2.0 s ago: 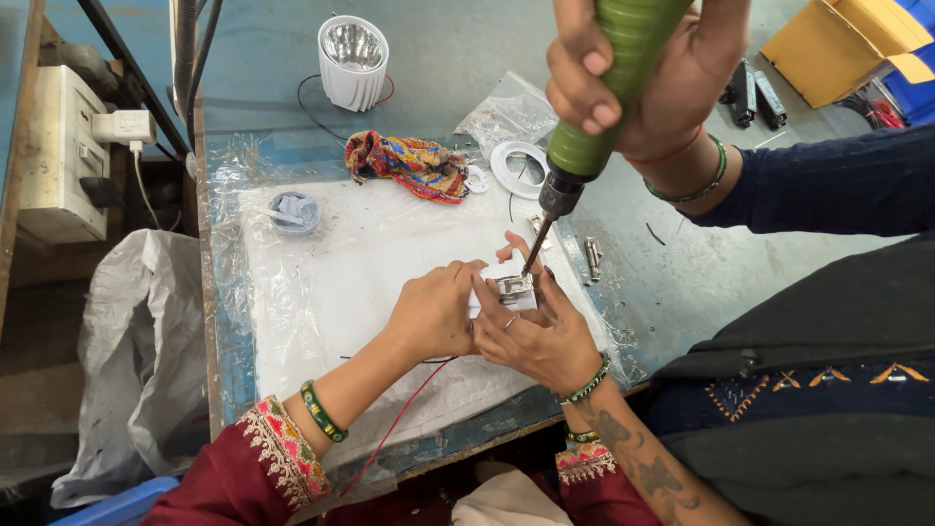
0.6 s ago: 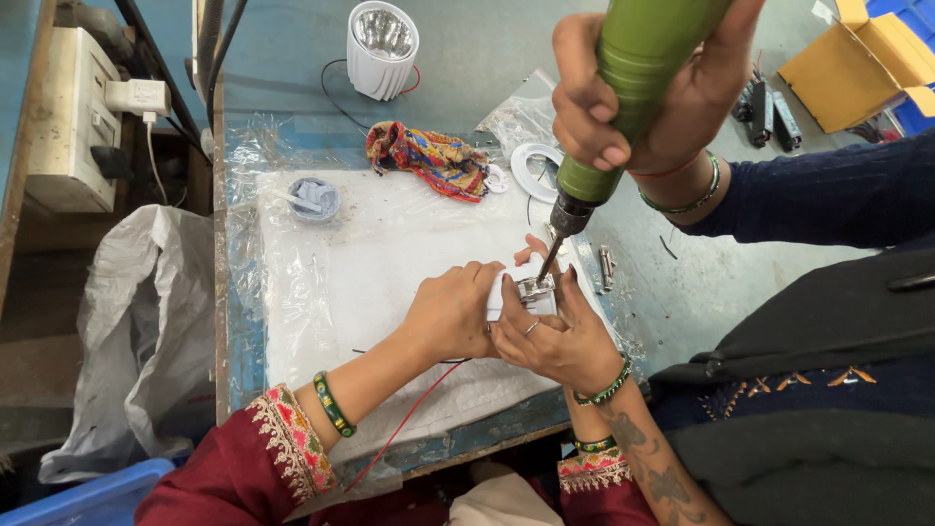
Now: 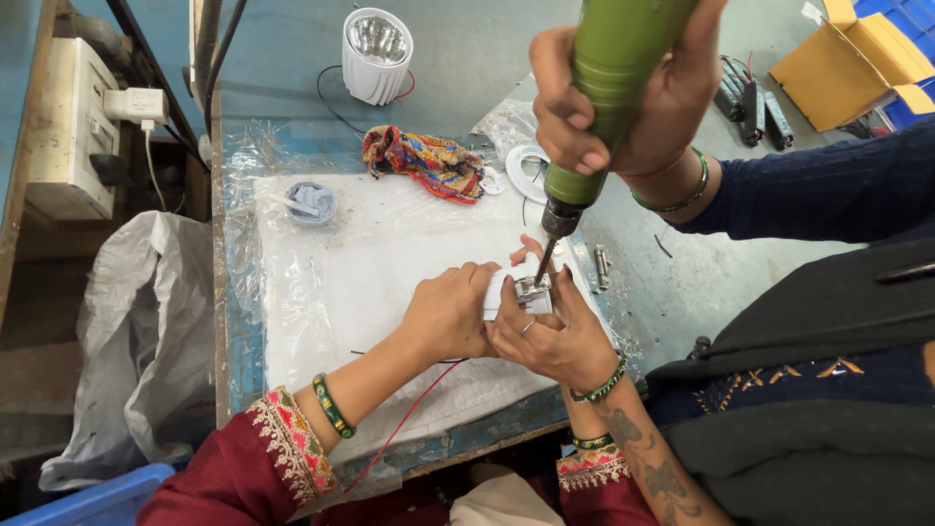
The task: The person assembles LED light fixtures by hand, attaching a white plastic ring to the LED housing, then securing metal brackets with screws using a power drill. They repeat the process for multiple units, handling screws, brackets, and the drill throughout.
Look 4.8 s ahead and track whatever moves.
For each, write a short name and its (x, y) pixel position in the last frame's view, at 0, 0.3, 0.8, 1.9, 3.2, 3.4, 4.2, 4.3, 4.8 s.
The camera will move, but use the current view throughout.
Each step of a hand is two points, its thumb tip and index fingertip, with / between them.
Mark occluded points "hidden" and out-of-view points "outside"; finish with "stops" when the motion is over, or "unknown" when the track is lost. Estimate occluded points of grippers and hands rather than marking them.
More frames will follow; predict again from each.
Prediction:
white ribbed LED housing: (510, 288) (508, 286) (512, 283) (509, 287) (471, 308) (477, 308) (498, 303) (500, 305) (509, 342)
metal spring bracket: (532, 288) (530, 288) (535, 285) (532, 277) (478, 263) (481, 264) (498, 266) (498, 268) (518, 312)
left hand: (500, 344)/(493, 268) (499, 343)/(493, 266) (502, 338)/(495, 265) (501, 342)/(494, 264) (472, 349)/(459, 265) (477, 351)/(462, 267) (489, 353)/(474, 266) (490, 355)/(477, 268) (484, 375)/(493, 291)
right hand: (539, 283)/(520, 253) (537, 285)/(521, 252) (547, 288)/(526, 254) (546, 276)/(525, 243) (485, 308)/(481, 265) (491, 309)/(494, 247) (517, 328)/(508, 240) (517, 330)/(508, 243) (519, 369)/(526, 281)

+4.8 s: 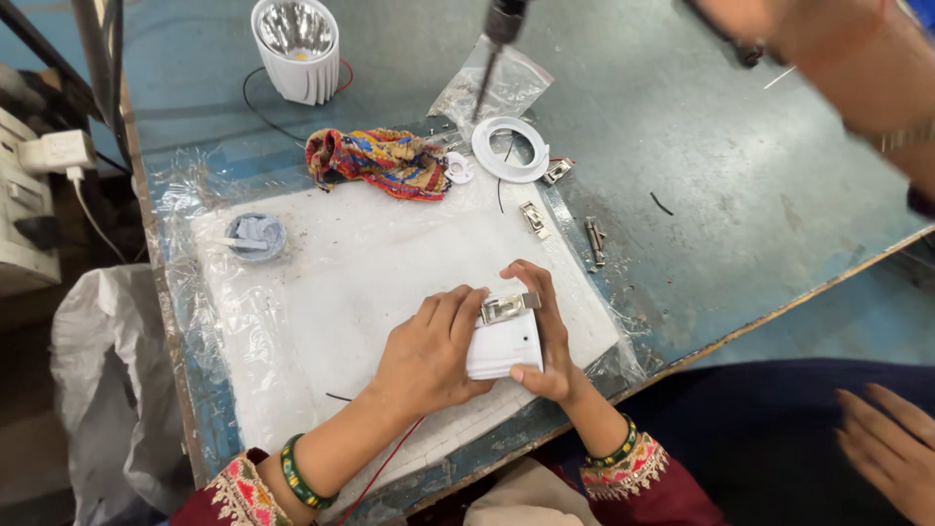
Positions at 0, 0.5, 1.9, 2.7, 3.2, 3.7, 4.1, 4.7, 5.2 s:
white ribbed LED housing: (504, 340) (501, 334) (505, 334) (494, 312) (496, 299) (496, 287) (496, 289) (485, 319) (528, 314)
metal spring bracket: (508, 307) (506, 306) (523, 311) (497, 271) (498, 267) (496, 241) (496, 241) (496, 241) (496, 233)
left hand: (484, 377)/(478, 288) (487, 377)/(478, 289) (495, 381)/(493, 289) (491, 360)/(477, 266) (475, 320)/(478, 266) (468, 329)/(473, 268) (469, 322)/(471, 266) (432, 356)/(457, 275) (500, 243)/(484, 209)
right hand: (517, 372)/(513, 271) (515, 375)/(510, 277) (522, 375)/(519, 272) (499, 332)/(493, 242) (455, 355)/(432, 330) (496, 279)/(467, 239) (435, 328)/(401, 293) (507, 301)/(445, 310) (639, 330)/(598, 313)

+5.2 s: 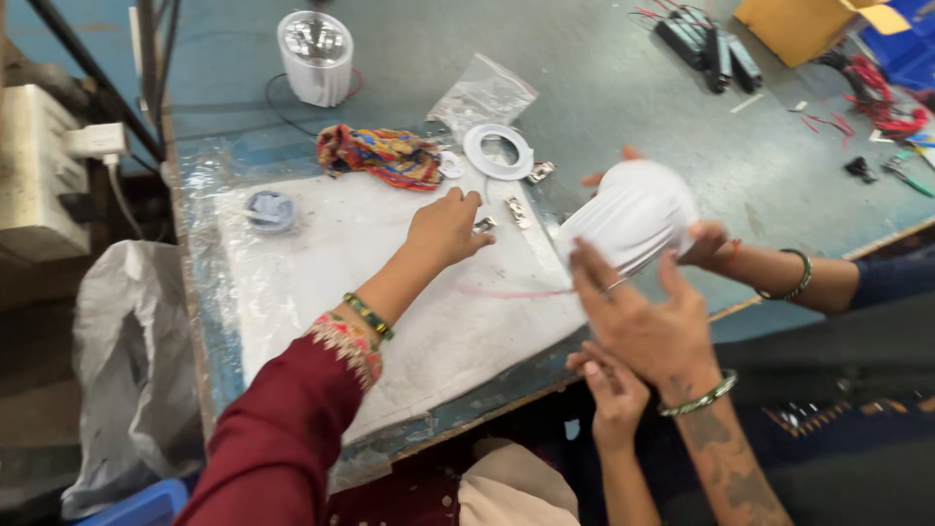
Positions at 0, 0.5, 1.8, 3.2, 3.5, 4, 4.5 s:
metal spring bracket: (484, 225) (458, 255) (419, 242) (422, 257) (430, 251) (435, 252) (425, 247)
green power drill: (630, 68) (630, 68) (630, 68) (630, 68) (630, 68) (630, 68) (501, 55)
left hand: (489, 239)/(475, 209) (457, 267)/(446, 255) (429, 257)/(425, 248) (423, 268)/(422, 247) (427, 268)/(421, 250) (436, 272)/(428, 255) (427, 273)/(419, 259)
right hand: (608, 310)/(573, 297) (530, 391)/(524, 374) (498, 357)/(487, 339) (541, 201)/(511, 189) (492, 281)/(468, 276) (477, 297)/(463, 284) (559, 166)/(505, 174)

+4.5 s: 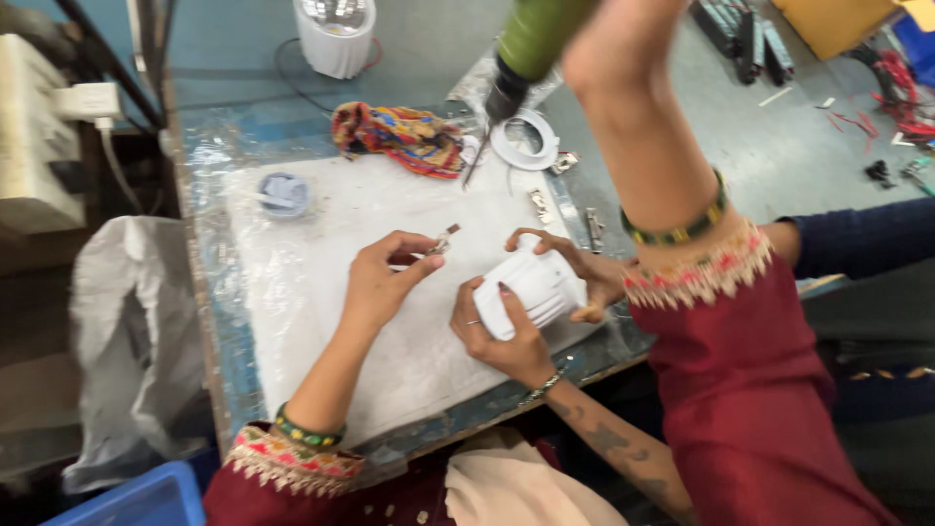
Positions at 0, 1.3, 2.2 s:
metal spring bracket: (443, 240) (557, 286) (559, 282)
green power drill: (538, 37) (792, 197) (806, 242)
left hand: (440, 262)/(431, 246) (553, 309)/(547, 284) (554, 302)/(545, 279)
right hand: (602, 173)/(542, 177) (905, 149)/(849, 113) outside/(851, 188)

